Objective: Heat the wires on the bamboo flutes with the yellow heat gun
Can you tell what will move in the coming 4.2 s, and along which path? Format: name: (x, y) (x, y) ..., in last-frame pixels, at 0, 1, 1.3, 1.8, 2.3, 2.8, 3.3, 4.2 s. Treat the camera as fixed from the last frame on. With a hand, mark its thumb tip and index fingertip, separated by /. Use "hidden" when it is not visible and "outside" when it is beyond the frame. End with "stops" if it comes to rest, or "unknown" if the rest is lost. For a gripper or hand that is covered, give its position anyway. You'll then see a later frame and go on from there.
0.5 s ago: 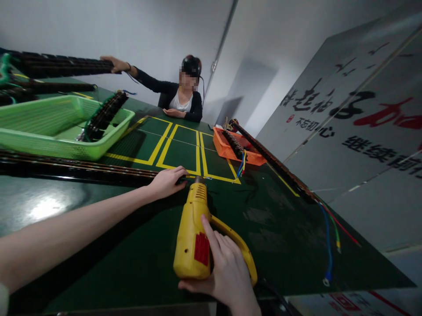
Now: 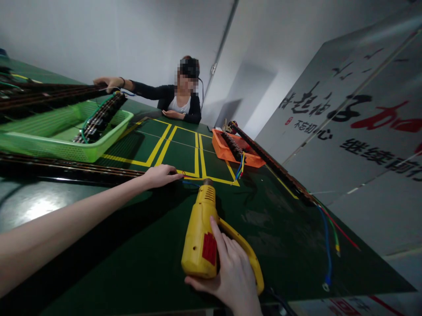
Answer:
yellow heat gun: (203, 233) (179, 238) (190, 231) (177, 240) (174, 238) (191, 227) (159, 247) (128, 252)
long dark bamboo flute with wires: (82, 173) (84, 173) (81, 173) (79, 173) (80, 172) (82, 172) (74, 171) (70, 171)
left hand: (184, 176)/(177, 178) (184, 180)/(182, 179) (185, 180)/(182, 179) (184, 163)/(182, 178) stops
right hand: (185, 282)/(215, 217) (155, 295)/(190, 217) (170, 283)/(202, 216) (152, 299)/(190, 219) (150, 294)/(187, 217) (168, 272)/(204, 212) (126, 314)/(170, 223) (160, 184)/(161, 174)

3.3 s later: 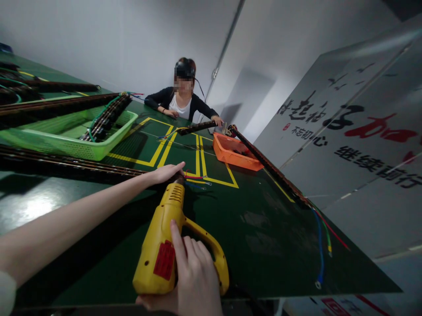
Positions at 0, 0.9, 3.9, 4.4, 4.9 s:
yellow heat gun: (164, 241) (136, 245) (136, 245) (149, 247) (162, 250)
long dark bamboo flute with wires: (82, 169) (81, 169) (250, 158) stops
dark bamboo flute with green wire: (107, 118) (107, 118) (109, 115) (110, 113) (118, 163)
left hand: (186, 162)/(183, 177) outside (118, 124)/(96, 118) (127, 108)/(113, 111) (112, 166)/(118, 160)
right hand: (134, 302)/(175, 219) (163, 183)/(164, 174) (196, 253)/(201, 229) unknown

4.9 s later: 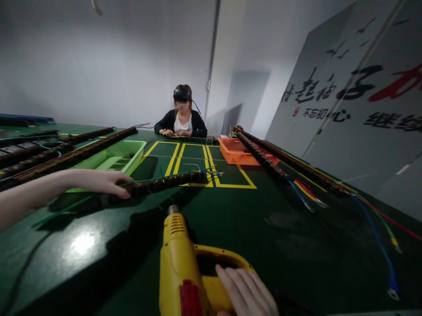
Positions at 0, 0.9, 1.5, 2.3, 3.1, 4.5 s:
yellow heat gun: (180, 266) (231, 276) (239, 264) (214, 257) (252, 264) (225, 259)
dark bamboo flute with green wire: (135, 189) (129, 206) (127, 204) (127, 204) (126, 204) (131, 205)
left hand: (128, 192)/(133, 186) (194, 209)/(204, 201) (191, 202)/(199, 196) (190, 203)/(200, 195) (191, 207)/(204, 194) (189, 204)/(203, 197)
right hand: (220, 314)/(218, 269) (268, 283)/(261, 279) (287, 279)/(273, 274) (250, 278)/(238, 258) (292, 274)/(285, 267) (268, 272)/(262, 274)

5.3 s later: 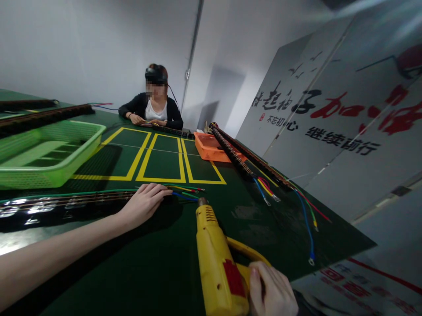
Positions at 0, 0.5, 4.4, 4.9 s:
yellow heat gun: (218, 261) (178, 259) hidden (198, 254)
dark bamboo flute with green wire: (78, 205) (77, 207) (63, 205) (61, 206)
right hand: (253, 269)/(248, 269) (212, 268)/(211, 267) unknown

